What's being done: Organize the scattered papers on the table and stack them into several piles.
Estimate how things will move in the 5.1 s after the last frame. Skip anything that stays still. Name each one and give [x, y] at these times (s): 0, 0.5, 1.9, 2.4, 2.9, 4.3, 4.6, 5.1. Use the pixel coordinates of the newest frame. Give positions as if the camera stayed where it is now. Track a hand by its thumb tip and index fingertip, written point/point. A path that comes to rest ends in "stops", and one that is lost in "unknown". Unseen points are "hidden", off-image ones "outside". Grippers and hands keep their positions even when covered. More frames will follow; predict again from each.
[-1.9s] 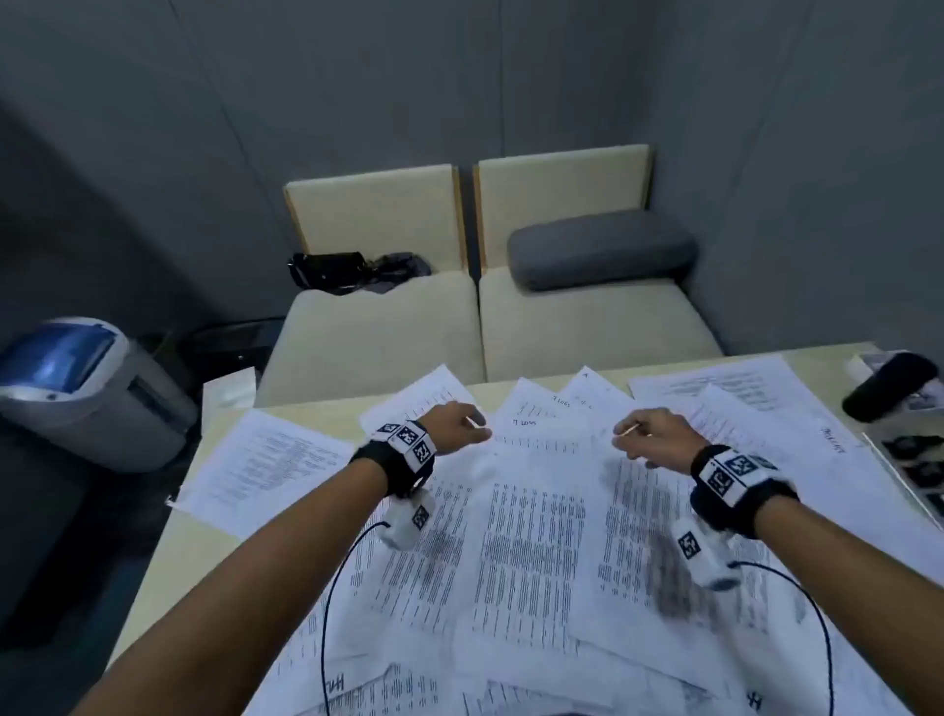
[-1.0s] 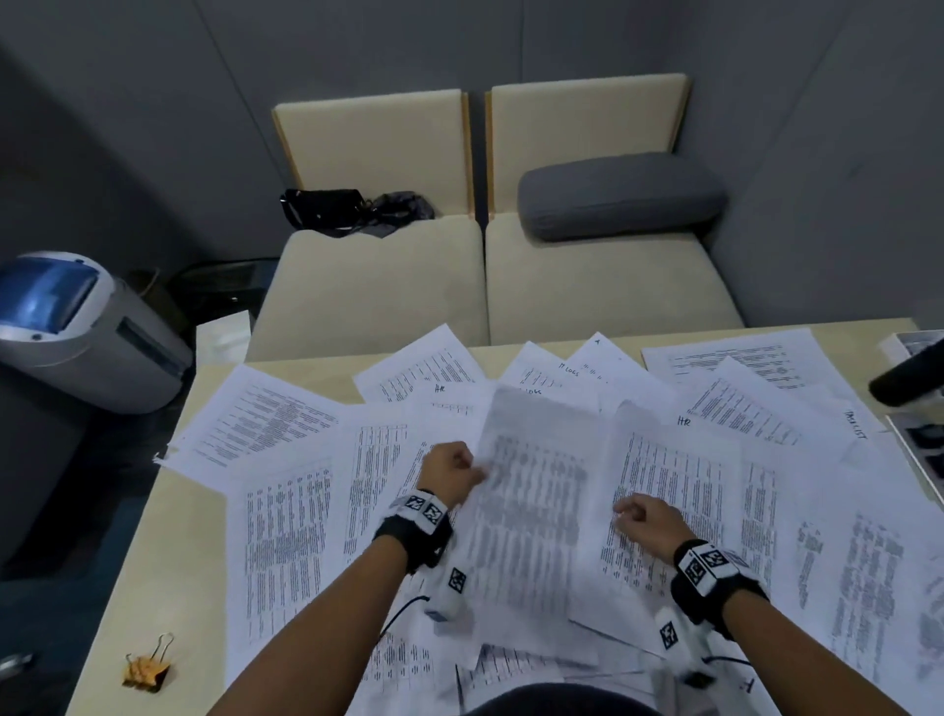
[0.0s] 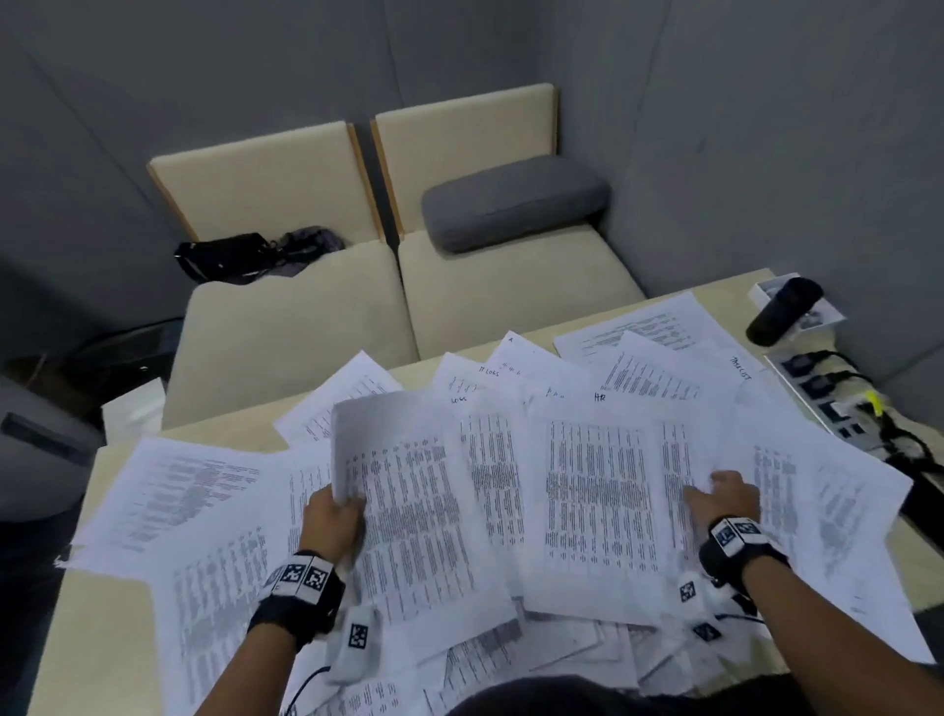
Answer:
stack of printed papers: [413, 524] [423, 575] [420, 560] [491, 565] [445, 562] [435, 540] [457, 559] [467, 387]
printed sheet marked HR: [597, 499] [513, 456] [545, 511] hidden hidden hidden hidden hidden
printed sheet with table: hidden hidden [615, 402] [557, 428] [559, 396] hidden hidden hidden
printed sheet marked HR: hidden hidden hidden [655, 400] [655, 400] [569, 460] hidden hidden
left hand: [358, 497]/[357, 509] [372, 551]/[370, 556] [381, 524]/[376, 529] [438, 540]/[419, 519] [384, 527]/[378, 532] [393, 536]/[387, 546] [423, 536]/[413, 529] [413, 421]/[411, 383]
right hand: [684, 493]/[707, 482] [567, 474]/[617, 466] [575, 523]/[588, 511] [555, 488]/[573, 510] [585, 391]/[581, 386] [592, 541]/[550, 523] [539, 647]/[494, 590] [515, 409]/[522, 378]

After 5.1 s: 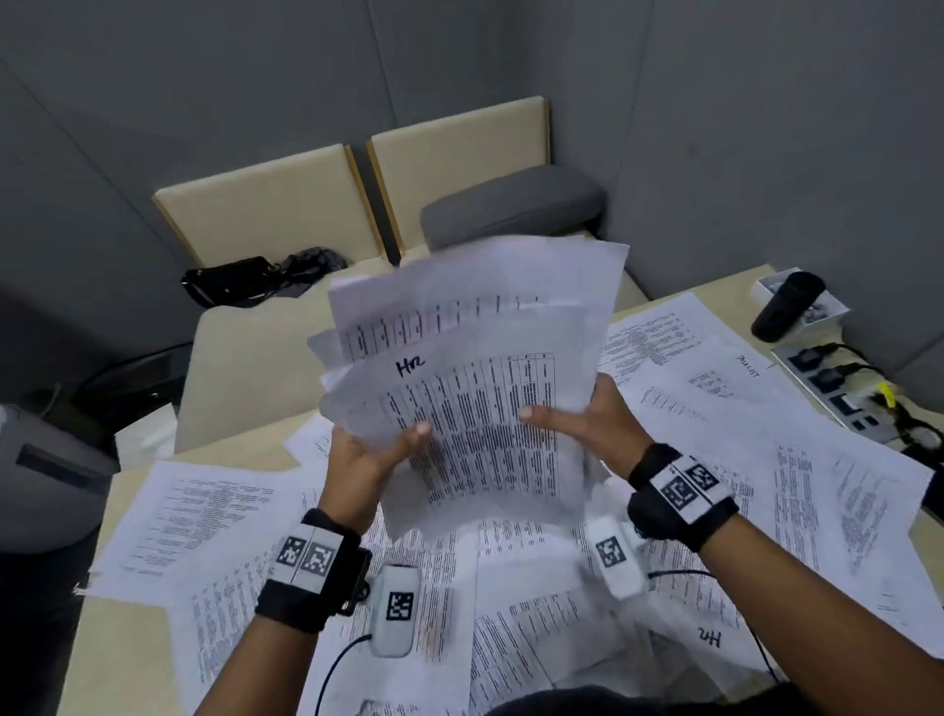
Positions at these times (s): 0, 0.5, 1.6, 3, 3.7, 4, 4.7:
stack of printed papers: [475, 396] [484, 443] [375, 593] [405, 545] [471, 558] [470, 545] [445, 430]
bunch of sheets marked IT LOGS and HR: hidden [423, 569] [458, 507] [545, 314] hidden hidden hidden
left hand: [423, 432]/[419, 395] [441, 460]/[434, 440] [317, 608]/[316, 621] [351, 543]/[353, 552] [411, 549]/[389, 561] [405, 542]/[393, 520] [369, 480]/[359, 441]
right hand: [524, 415]/[529, 384] [518, 446]/[529, 427] [491, 519]/[525, 486] [599, 362]/[612, 332] [531, 543]/[562, 514] [521, 521]/[537, 477] [529, 440]/[520, 386]

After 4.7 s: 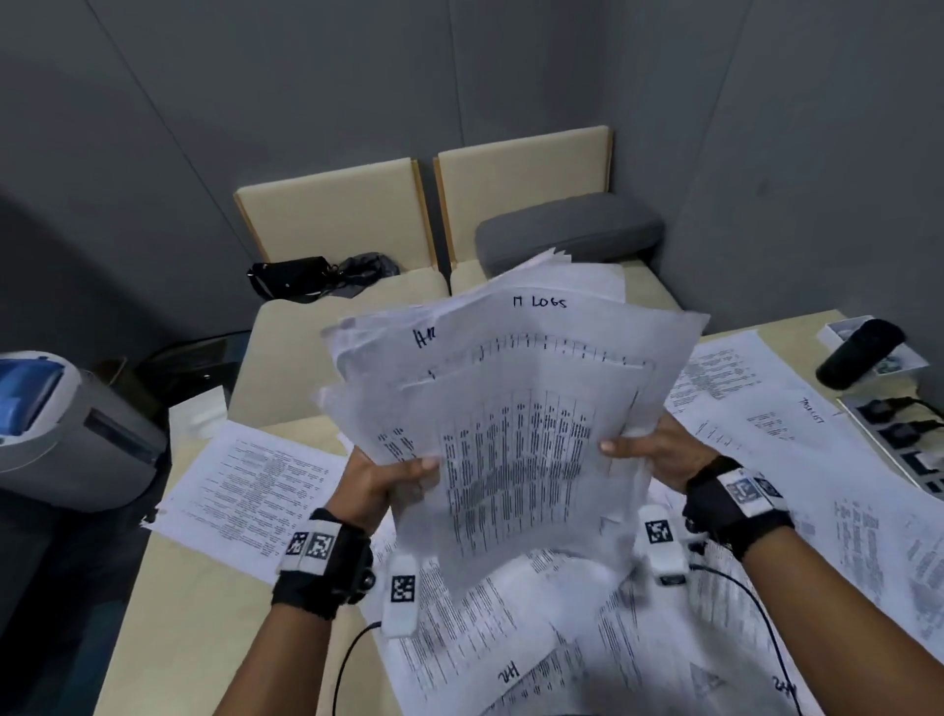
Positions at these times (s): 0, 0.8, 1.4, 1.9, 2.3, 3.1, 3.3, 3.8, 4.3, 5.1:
stack of printed papers: [513, 435] [489, 389] [492, 435] [470, 482] [327, 614] [381, 617] [366, 599] [386, 548] [488, 500] [471, 474]
bunch of printed sheets: hidden [491, 572] [491, 572] [491, 572] [493, 505] [452, 570] [462, 533] [456, 448] hidden hidden
left hand: [441, 474]/[430, 436] [438, 393]/[441, 381] [454, 427]/[445, 411] [403, 482]/[404, 503] [274, 643]/[268, 659] [350, 625]/[338, 646] [319, 623]/[313, 636] [333, 566]/[331, 576] [400, 484]/[455, 491] [435, 479]/[422, 450]
right hand: [597, 454]/[586, 402] [523, 392]/[549, 364] [528, 422]/[544, 407] [562, 472]/[559, 461] [574, 512]/[584, 470] [519, 568]/[530, 550] [554, 508]/[563, 510] [598, 423]/[599, 404] [531, 471]/[543, 455] [506, 473]/[513, 452]

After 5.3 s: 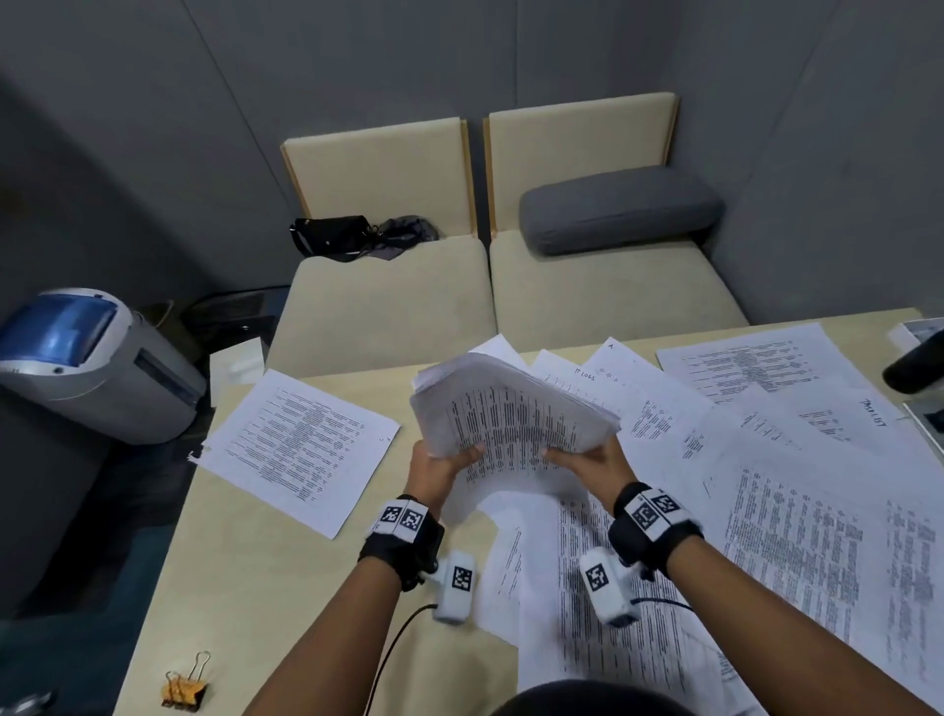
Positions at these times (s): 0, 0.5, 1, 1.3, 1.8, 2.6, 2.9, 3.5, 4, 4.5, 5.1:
stack of printed papers: [510, 428] [451, 476] [465, 562] [453, 557] [476, 559] [459, 557] [475, 551] [460, 552] [457, 554] [464, 557] [440, 557]
few printed table sheets: [612, 590] [612, 590] [592, 573] [613, 537] [585, 525] [521, 490] hidden hidden hidden hidden hidden
sheets marked TASK LIST: [458, 371] [458, 371] [458, 371] [458, 371] [458, 371] [458, 371] [458, 371] [454, 338] [575, 469] [556, 433] [490, 464]
left hand: [485, 449]/[475, 421] [406, 456]/[397, 478] [419, 537]/[407, 548] [408, 536]/[397, 549] [429, 534]/[419, 543] [417, 487]/[435, 500] [435, 536]/[423, 526] [417, 539]/[406, 528] [413, 540]/[397, 536] [415, 543]/[400, 533] [406, 490]/[421, 504]
right hand: [532, 450]/[554, 431] [658, 509]/[668, 486] [591, 558]/[598, 522] [629, 508]/[696, 469] [600, 543]/[625, 521] [551, 495]/[578, 452] [524, 486]/[530, 461] [569, 417]/[572, 422] [636, 544]/[662, 519] [619, 473]/[637, 480] [544, 521]/[571, 479]

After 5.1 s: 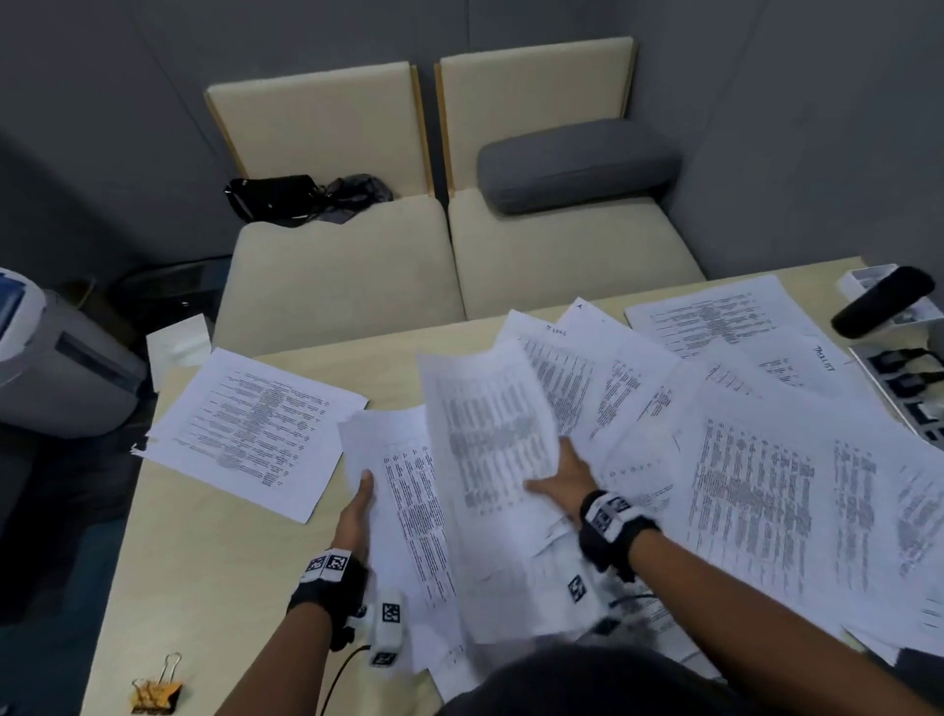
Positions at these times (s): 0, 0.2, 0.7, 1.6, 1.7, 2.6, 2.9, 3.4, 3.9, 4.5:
stack of printed papers: [420, 531] [456, 491] [454, 487] [451, 483] [455, 490] [512, 529] [500, 533] [521, 527] [529, 526] [537, 488]
sheets marked IT LOGS: [578, 381] [578, 381] [572, 367] [570, 331] [581, 307] hidden hidden hidden hidden hidden
bunch of sheets marked HR: [749, 495] [749, 495] [749, 495] [749, 495] [749, 495] [765, 501] [762, 505] [755, 443] [758, 287] [550, 430]
left hand: [380, 468]/[397, 480] [423, 488]/[401, 493] [414, 510]/[397, 502] [414, 511]/[400, 501] [415, 511]/[401, 504] [415, 438]/[449, 461] [376, 477]/[424, 482] [466, 491]/[443, 499] [481, 502]/[457, 485] [480, 461]/[460, 480]
right hand: [523, 487]/[547, 443] [497, 517]/[517, 474] [584, 414]/[647, 405] [592, 373]/[602, 362] [606, 336]/[627, 319] [804, 509]/[803, 498] [819, 524]/[889, 528] [805, 457]/[816, 436] [843, 350]/[849, 298] [610, 428]/[613, 417]

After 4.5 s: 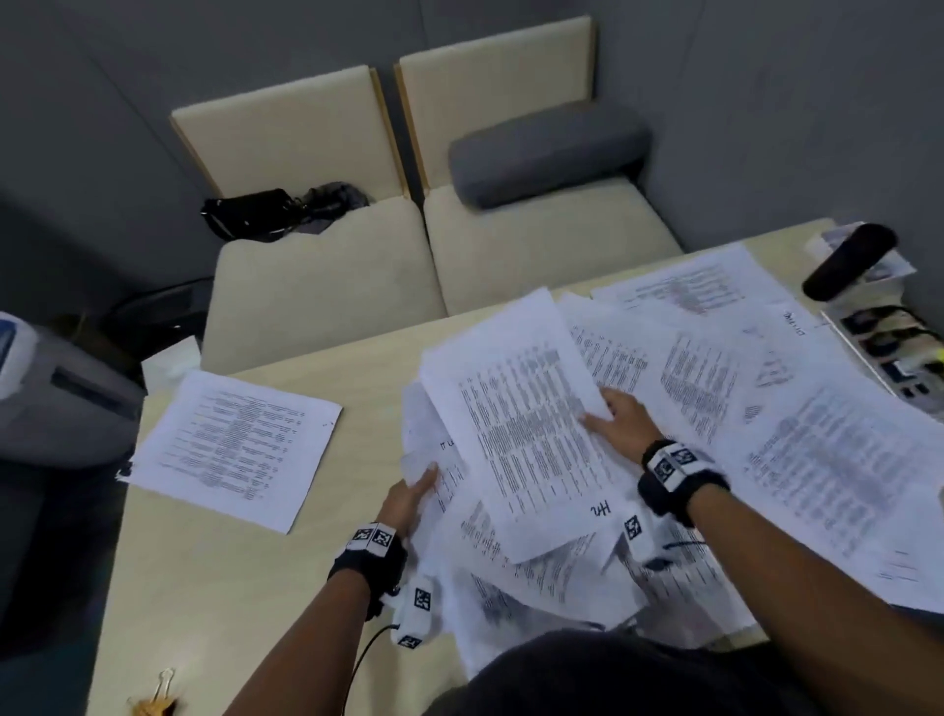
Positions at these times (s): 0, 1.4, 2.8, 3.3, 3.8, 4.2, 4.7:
stack of printed papers: [509, 480] [504, 500] [462, 375] [452, 385] [446, 362] [453, 372] [457, 368]
bunch of sheets marked HR: [693, 376] [671, 287] hidden hidden hidden hidden hidden
left hand: [449, 458]/[437, 478] [430, 509]/[429, 478] [414, 421]/[393, 386] [419, 442]/[395, 401] [388, 385]/[365, 359] [339, 362]/[353, 341] [258, 336]/[317, 316]
right hand: [577, 414]/[581, 403] [697, 341]/[711, 336] [502, 391]/[535, 344] [487, 429]/[503, 392] [483, 376]/[495, 338] [483, 385]/[495, 360] [500, 353]/[539, 336]

